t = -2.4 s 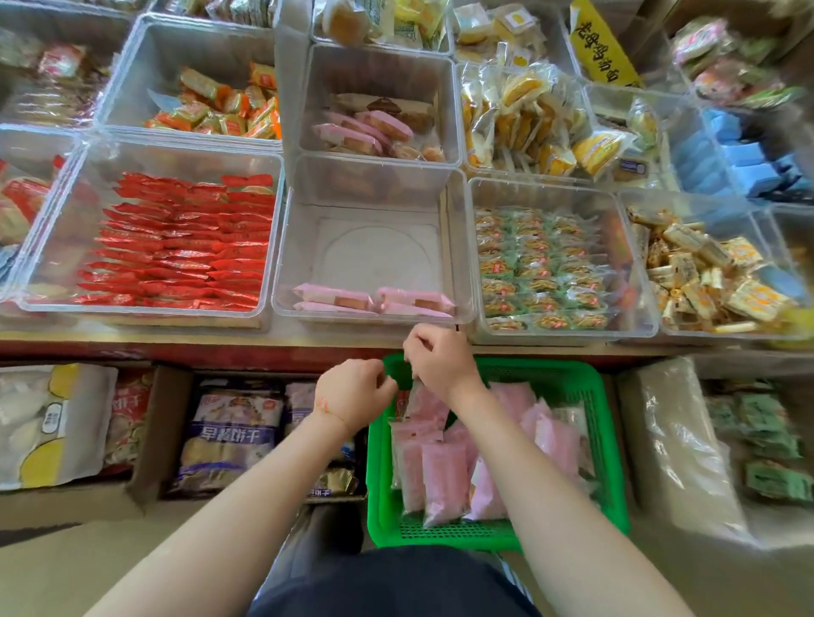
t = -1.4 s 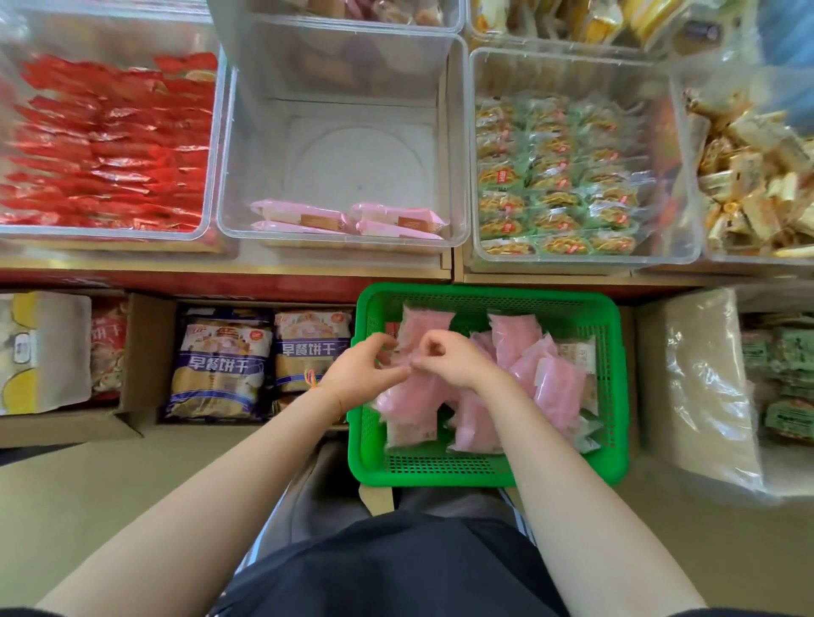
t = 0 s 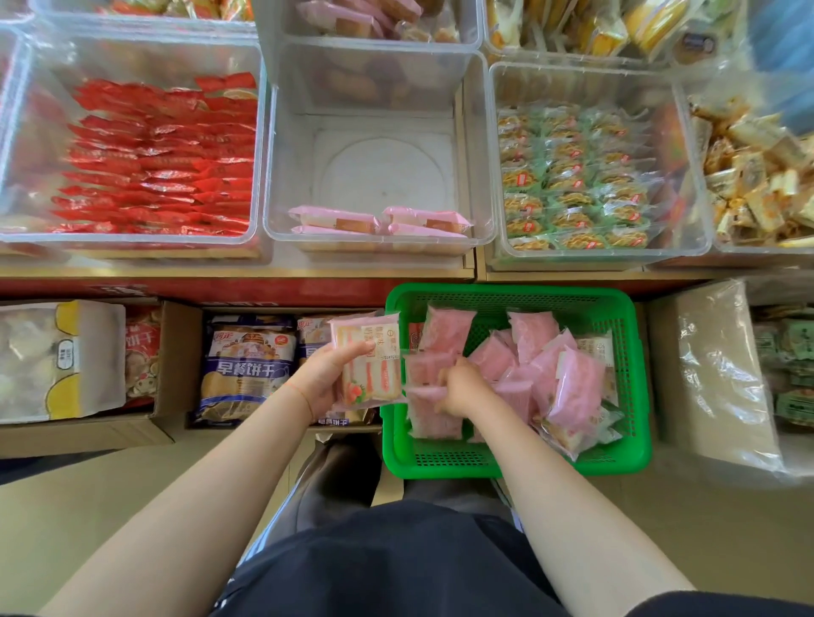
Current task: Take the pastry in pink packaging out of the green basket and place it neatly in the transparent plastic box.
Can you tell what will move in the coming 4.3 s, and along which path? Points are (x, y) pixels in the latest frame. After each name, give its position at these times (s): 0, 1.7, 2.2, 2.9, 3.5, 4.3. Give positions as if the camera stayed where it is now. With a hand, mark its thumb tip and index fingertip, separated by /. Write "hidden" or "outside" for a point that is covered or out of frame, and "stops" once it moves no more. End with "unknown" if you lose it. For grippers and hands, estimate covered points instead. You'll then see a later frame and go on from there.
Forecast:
pink-wrapped pastry: (366, 360) (354, 273) (331, 217) (368, 241) (346, 84) (347, 200)
pink-wrapped pastry: (434, 411) (442, 271) (417, 221) (433, 194) (462, 116) (412, 194)
left hand: (376, 347)/(375, 347) (340, 229)/(368, 230) (314, 208)/(319, 207) (349, 247)/(371, 222) (359, 98)/(352, 98) (353, 194)/(359, 189)
right hand: (441, 405)/(442, 386) (444, 230)/(391, 259) (442, 216)/(445, 211) (453, 184)/(445, 193) (471, 132)/(459, 133) (400, 201)/(393, 188)

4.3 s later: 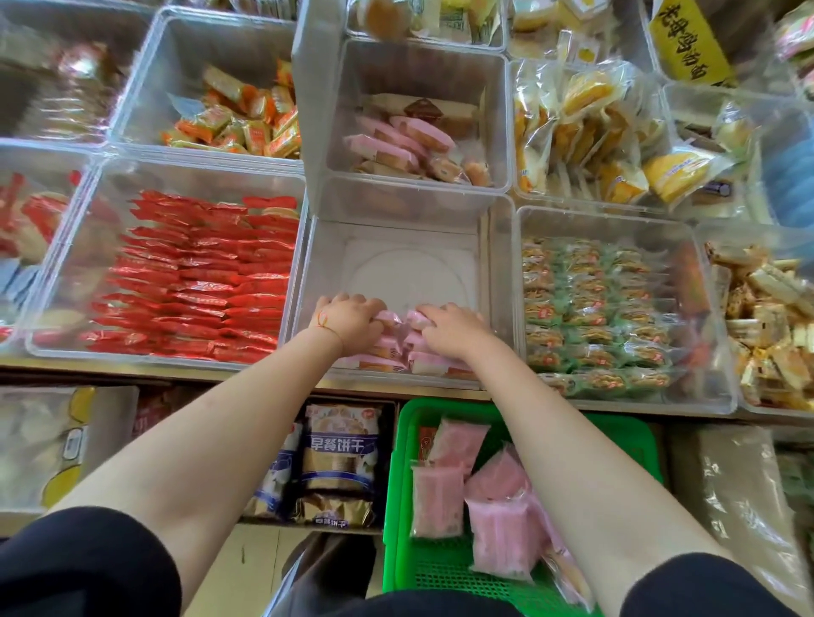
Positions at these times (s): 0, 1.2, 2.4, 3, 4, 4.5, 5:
pink-wrapped pastry: (438, 500) (435, 505) (398, 475) (374, 469) (362, 419) (394, 361) (392, 351)
pink-wrapped pastry: (457, 444) (457, 444) (457, 449) (441, 465) (441, 425) (465, 349) (468, 290)
left hand: (378, 317)/(384, 307) (393, 483)/(388, 463) (405, 476)/(409, 465) (380, 461)/(376, 456) (351, 384)/(371, 382) (394, 389)/(397, 364) (395, 360)/(396, 345)
right hand: (423, 329)/(416, 310) (430, 480)/(455, 467) (456, 460)/(480, 453) (435, 463)/(447, 451) (463, 431)/(433, 402) (470, 363)/(452, 343) (480, 296)/(455, 289)

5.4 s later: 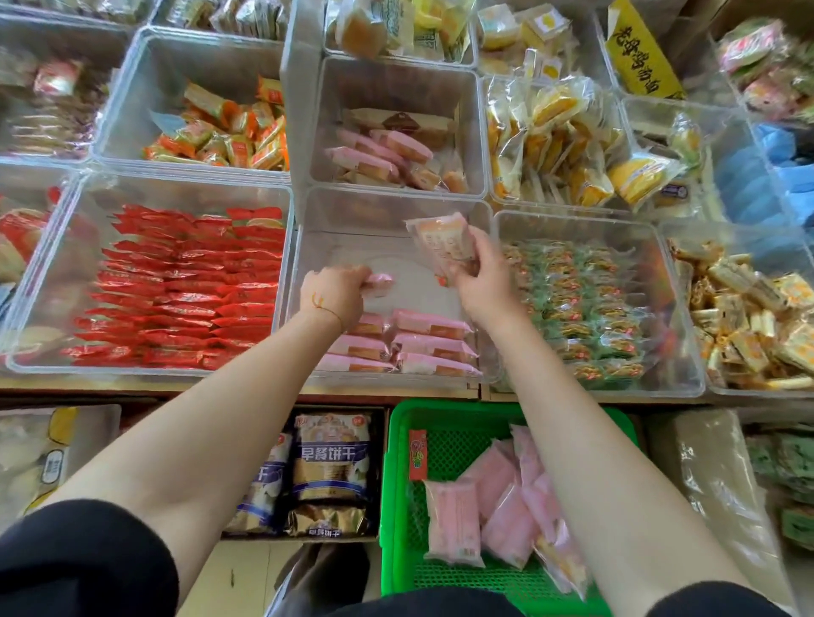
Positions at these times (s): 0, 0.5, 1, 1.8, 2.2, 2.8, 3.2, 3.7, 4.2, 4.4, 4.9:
pink-wrapped pastry: (369, 282) (366, 301) stops
pink-wrapped pastry: (443, 246) (421, 304) stops
pink-wrapped pastry: (453, 522) (453, 522) (453, 522) (448, 533) (461, 475) (447, 507) (445, 489) (413, 470) (376, 476) (368, 446) (377, 398)
pink-wrapped pastry: (490, 475) (490, 475) (490, 475) (490, 475) (490, 475) (494, 482) (493, 478) (472, 452) (419, 482) (429, 435) (436, 350)
left hand: (352, 286)/(366, 283) (364, 302)/(362, 298) (392, 366)/(389, 373) (394, 465)/(379, 449) (471, 505)/(454, 441) (458, 494)/(453, 495) (454, 469)/(447, 472) (396, 466)/(393, 451) (372, 442)/(395, 442) (353, 431)/(365, 398) (368, 427)/(387, 369)
right hand: (451, 263)/(456, 229) (433, 311)/(415, 292) (427, 349)/(417, 368) (441, 514)/(444, 502) (462, 438)/(453, 459) (483, 498)/(483, 484) (481, 498)/(480, 481) (466, 445)/(476, 430) (408, 460)/(420, 406) (424, 410)/(438, 410) (442, 369)/(458, 312)

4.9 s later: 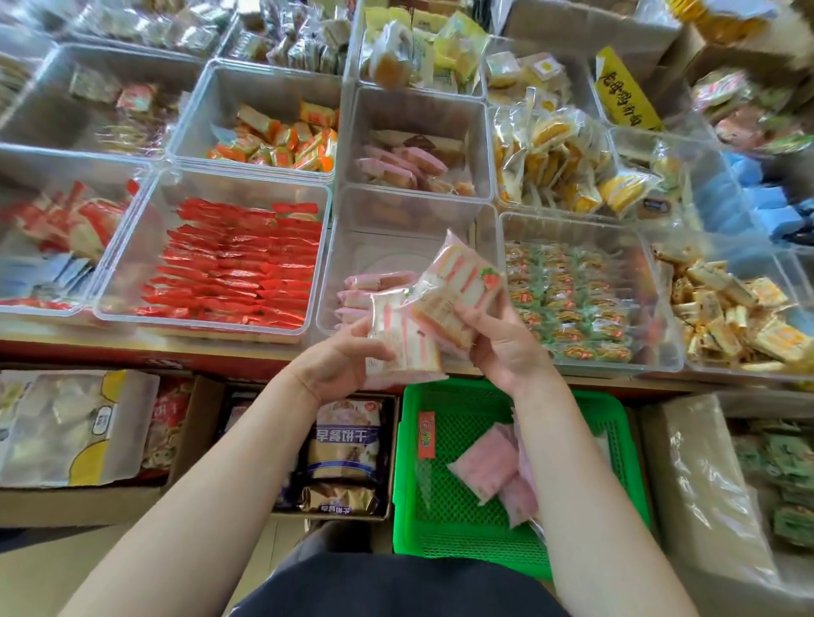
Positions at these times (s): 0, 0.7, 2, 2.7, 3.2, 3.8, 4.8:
pink-wrapped pastry: (403, 336) (377, 371) (383, 264) (382, 264) (380, 266) (383, 272) (374, 273)
pink-wrapped pastry: (453, 291) (424, 340) (438, 263) (434, 264) (434, 265) (430, 272) (437, 284)
left hand: (395, 358)/(410, 321) (407, 344)/(418, 331) (407, 288)/(397, 262) (385, 285)/(396, 264) (409, 282)/(399, 269) (409, 277)/(395, 267) (440, 346)/(428, 278)
right hand: (456, 310)/(469, 274) (452, 303)/(466, 268) (457, 268)/(436, 259) (429, 274)/(426, 259) (442, 265)/(426, 261) (418, 259)/(413, 262) (421, 260)/(428, 277)

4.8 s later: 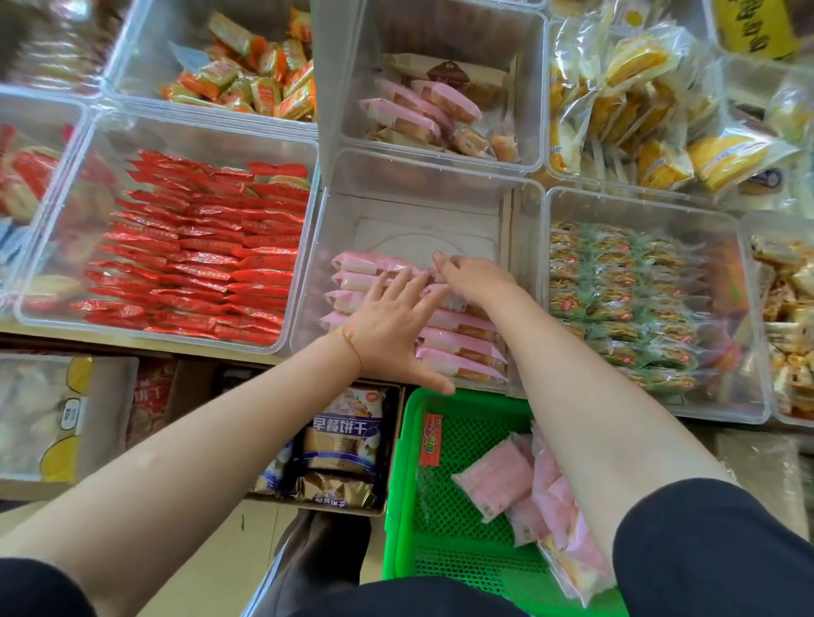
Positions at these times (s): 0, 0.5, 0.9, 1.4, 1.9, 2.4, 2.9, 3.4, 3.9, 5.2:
pink-wrapped pastry: (493, 478) (493, 478) (493, 478) (493, 478) (493, 478) (505, 473) (508, 504) (573, 529) (455, 434) (406, 217)
pink-wrapped pastry: hidden hidden hidden hidden (561, 452) (572, 454) (573, 478) (600, 483) (585, 445) (476, 221)
left hand: (451, 383)/(443, 281) (453, 382)/(438, 290) (455, 385)/(425, 288) (465, 408)/(447, 406) (486, 498)/(477, 472) (510, 511)/(482, 454) (534, 509)/(480, 462) (577, 566)/(571, 505) (458, 418)/(465, 408) (395, 211)/(403, 206)
right hand: (436, 250)/(445, 266) (439, 263)/(445, 272) (465, 307)/(466, 288) (515, 370)/(505, 375) (529, 511)/(525, 465) (563, 495)/(555, 455) (595, 500)/(596, 471) (650, 537)/(608, 478) (602, 460)/(560, 442) (499, 247)/(482, 202)

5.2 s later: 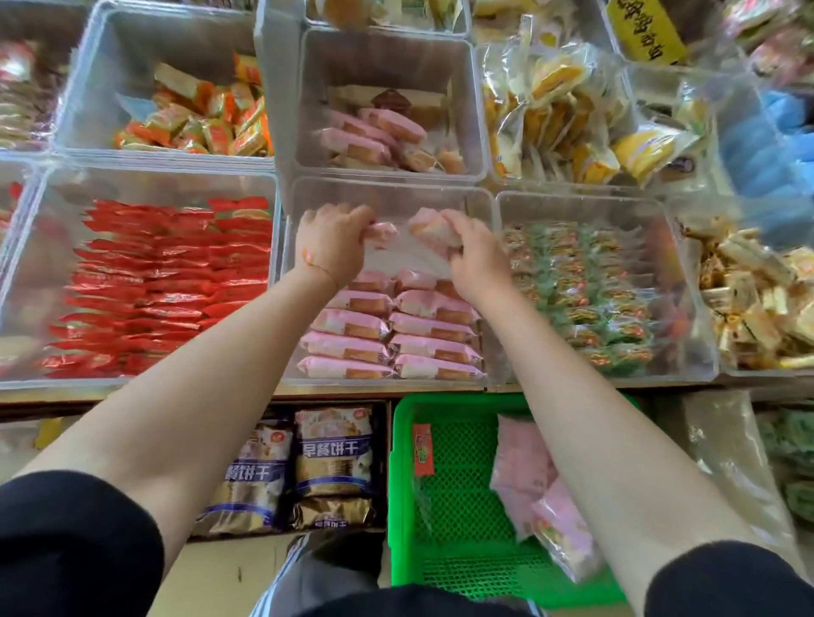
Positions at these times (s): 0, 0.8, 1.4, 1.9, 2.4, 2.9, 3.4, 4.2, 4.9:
pink-wrapped pastry: (369, 234) (362, 265) (349, 266) (349, 266) (349, 266) (349, 266) (349, 266) (349, 266) hidden
pink-wrapped pastry: (435, 230) (417, 263) (436, 270) (436, 270) (436, 270) (436, 270) (436, 270) (436, 270) hidden
pink-wrapped pastry: (565, 516) (565, 516) (565, 516) (578, 515) (626, 503) (582, 538) (488, 504) (435, 491) (330, 316)
pink-wrapped pastry: (521, 455) (521, 455) (521, 455) (521, 455) (521, 455) (521, 455) (524, 457) (473, 479) (430, 307)
left hand: (358, 230)/(365, 224) (362, 264)/(367, 250) (442, 418)/(444, 434) (500, 487)/(504, 495) (555, 480)/(552, 486) (578, 533)/(556, 515) (482, 488)/(472, 485) (445, 458)/(465, 452) (344, 311)/(340, 295)
right hand: (459, 251)/(438, 212) (435, 273)/(412, 251) (495, 401)/(486, 416) (540, 536)/(556, 464) (616, 478)/(577, 471) (580, 505)/(563, 494) (540, 472)/(538, 473) (484, 471)/(498, 451) (434, 311)/(424, 302)

